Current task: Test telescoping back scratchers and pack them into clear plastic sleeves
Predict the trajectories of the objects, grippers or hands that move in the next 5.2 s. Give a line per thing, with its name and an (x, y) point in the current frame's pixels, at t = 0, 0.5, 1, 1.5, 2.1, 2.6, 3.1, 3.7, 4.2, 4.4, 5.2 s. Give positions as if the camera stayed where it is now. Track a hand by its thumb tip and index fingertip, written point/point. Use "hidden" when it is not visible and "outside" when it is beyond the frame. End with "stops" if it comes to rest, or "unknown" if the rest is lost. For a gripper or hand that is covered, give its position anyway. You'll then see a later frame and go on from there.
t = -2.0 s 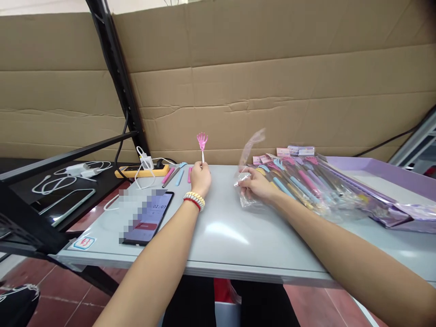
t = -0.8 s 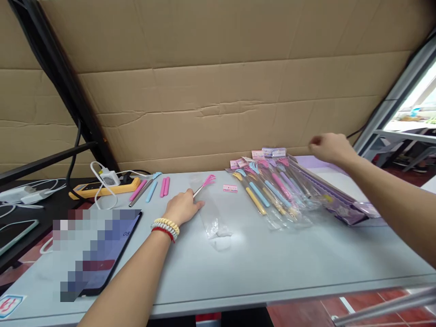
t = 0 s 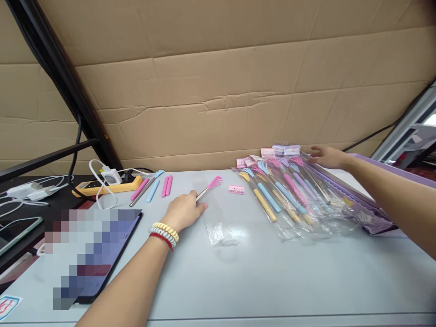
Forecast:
pink telescoping back scratcher: (205, 191) (206, 191) (205, 191) (186, 175) (196, 178) (225, 185) (233, 182) (247, 185) (244, 185) (246, 184) (253, 181)
pink handle grip: (169, 185) (169, 185) (169, 185) (169, 185) (169, 185) (169, 185) (169, 185) (175, 182) (179, 179) (181, 178) (201, 179)
clear plastic sleeve with pink label: hidden (330, 147) (351, 103) (233, 154) (218, 217) (219, 231) stops
left hand: (204, 204)/(196, 205) (205, 204)/(197, 205) (204, 204)/(196, 205) (193, 192)/(183, 193) (193, 185)/(192, 193) (214, 193)/(213, 207) (203, 185)/(206, 190) (189, 191)/(187, 185) (171, 188)/(164, 188) (174, 188)/(171, 185) (189, 185)/(191, 185)
right hand: (307, 161)/(309, 150) (339, 147)/(339, 147) (399, 79)/(397, 72) (254, 185)/(257, 185) (226, 215)/(233, 209) (211, 200)/(213, 203) (233, 176)/(231, 180) (234, 172)/(243, 184) (233, 172)/(234, 187) (241, 168)/(233, 182) (252, 169)/(238, 175)

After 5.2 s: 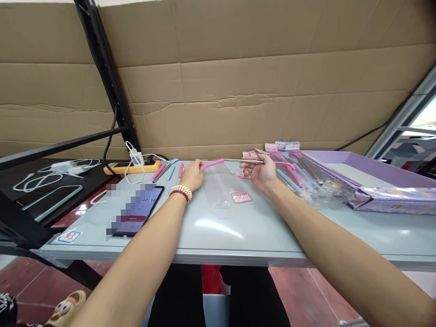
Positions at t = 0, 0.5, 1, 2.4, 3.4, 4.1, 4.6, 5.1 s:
pink telescoping back scratcher: (258, 163) (255, 165) (255, 164) (254, 165) (225, 168) (226, 173) (230, 171) (231, 171)
pink handle grip: (213, 163) (212, 169) (213, 165) (216, 169) (197, 169) (198, 172) (211, 170) (215, 170)
left hand: (202, 168)/(204, 168) (204, 161)/(202, 178) (200, 161)/(202, 172) (209, 161)/(206, 175) (200, 171)/(200, 174) (192, 174)/(190, 173) (205, 173)/(200, 171) (206, 174)/(203, 172)
right hand: (257, 153)/(245, 158) (251, 160)/(244, 162) (254, 158)/(246, 161) (252, 161)/(245, 165) (241, 159)/(250, 160) (232, 171)/(238, 175) (232, 165)/(243, 177) (236, 166)/(247, 175)

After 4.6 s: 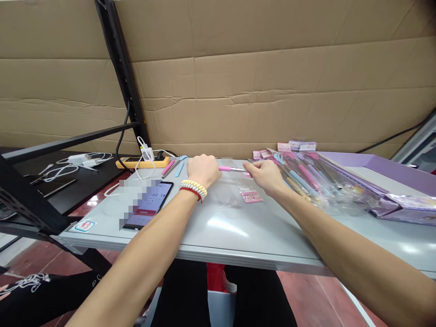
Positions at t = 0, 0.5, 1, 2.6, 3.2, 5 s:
pink telescoping back scratcher: (241, 170) (242, 169) (244, 168) (292, 160) (280, 157) (270, 154)
left hand: (214, 170)/(210, 168) (216, 171)/(213, 170) (230, 173)/(228, 176) (201, 160)/(201, 162) (203, 160)/(204, 160) (191, 158)/(194, 161)
right hand: (244, 163)/(255, 177) (247, 165)/(260, 175) (263, 154)/(263, 156) unknown

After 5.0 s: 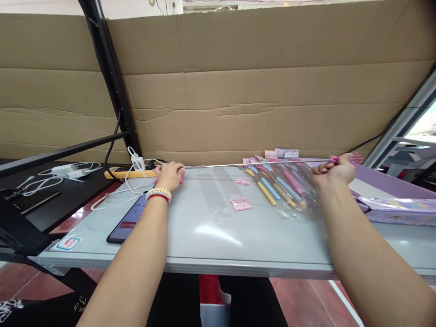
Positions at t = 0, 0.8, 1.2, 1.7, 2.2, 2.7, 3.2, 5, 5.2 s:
pink telescoping back scratcher: (258, 163) (229, 173) (224, 177) (241, 161) (249, 166) (247, 165) (242, 167) (245, 168) (247, 168)
pink handle grip: hidden (206, 182) (200, 182) (165, 164) (164, 165) (162, 166) (156, 167) (161, 169) (162, 169)
left hand: (183, 168)/(186, 170) (229, 174)/(228, 174) (226, 177)/(224, 178) (184, 163)/(186, 164) (178, 167)/(183, 165) (176, 165)/(181, 165) (173, 167)/(177, 166) (178, 171)/(178, 170) (181, 170)/(182, 170)
right hand: (353, 150)/(333, 159) (247, 158)/(236, 169) (237, 170)/(235, 168) (310, 157)/(314, 157) (337, 172)/(346, 169) (339, 170)/(351, 165) (367, 162)/(344, 159) (352, 166)/(352, 162) (361, 167)/(352, 164)

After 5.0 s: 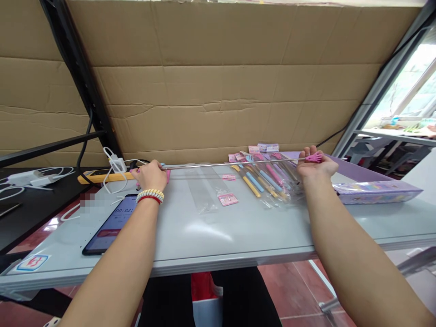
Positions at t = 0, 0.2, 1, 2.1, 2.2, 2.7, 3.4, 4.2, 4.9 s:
pink telescoping back scratcher: (230, 163) (231, 164) (232, 166) (222, 168) (223, 167) (240, 160) (219, 173) (222, 167) (238, 157)
pink handle grip: (143, 170) (144, 170) (143, 172) (205, 174) (204, 175) (232, 175) (230, 181) (233, 175) (246, 167)
clear plastic sleeve: (203, 193) (203, 193) (203, 193) (203, 193) (203, 193) (203, 193) (204, 197) (196, 206) (211, 201)
left hand: (162, 171)/(163, 169) (165, 170)/(167, 170) (165, 172)/(164, 172) (210, 175)/(205, 177) (210, 174)/(203, 180) (210, 170)/(206, 175) (210, 190)/(204, 185) (207, 193)/(206, 179) (217, 187)/(215, 180)
right hand: (322, 156)/(322, 153) (329, 157)/(322, 155) (329, 155)/(326, 153) (248, 146)/(237, 159) (246, 146)/(237, 159) (231, 157)/(233, 170) (223, 183)/(228, 185) (226, 176)/(234, 178) (242, 170)/(242, 172)

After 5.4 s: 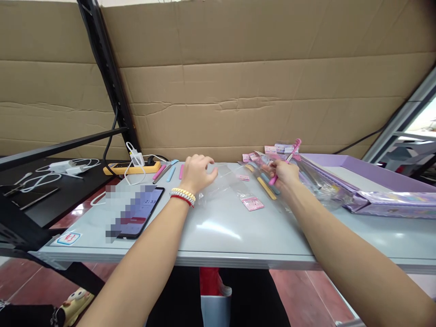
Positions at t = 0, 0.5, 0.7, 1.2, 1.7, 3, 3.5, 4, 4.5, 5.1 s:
pink telescoping back scratcher: (287, 160) (291, 159) (292, 153) (262, 152) (238, 160) (233, 170) (235, 168) (227, 168) (229, 172) (224, 171)
pink handle grip: (277, 176) (279, 177) (286, 167) (268, 167) (246, 174) (246, 178) (246, 177) (239, 177) (242, 181) (236, 178)
clear plastic sleeve: (228, 183) (243, 185) (242, 183) (220, 136) (195, 141) (182, 143) (186, 143) (179, 147) (169, 155) (169, 144)
left hand: (215, 170)/(213, 168) (232, 180)/(222, 193) (234, 189)/(222, 198) (214, 166)/(213, 172) (213, 157)/(214, 162) (214, 158)/(217, 163) (221, 160)/(223, 167) (223, 162)/(221, 165) (213, 154)/(218, 160) (224, 171)/(222, 172)
right hand: (269, 162)/(277, 161) (274, 162)/(279, 160) (273, 159)/(278, 159) (256, 157)/(259, 164) (232, 171)/(242, 181) (234, 173)/(246, 185) (234, 175)/(244, 179) (232, 177)/(237, 177) (231, 176)/(234, 181) (231, 182)/(235, 182)

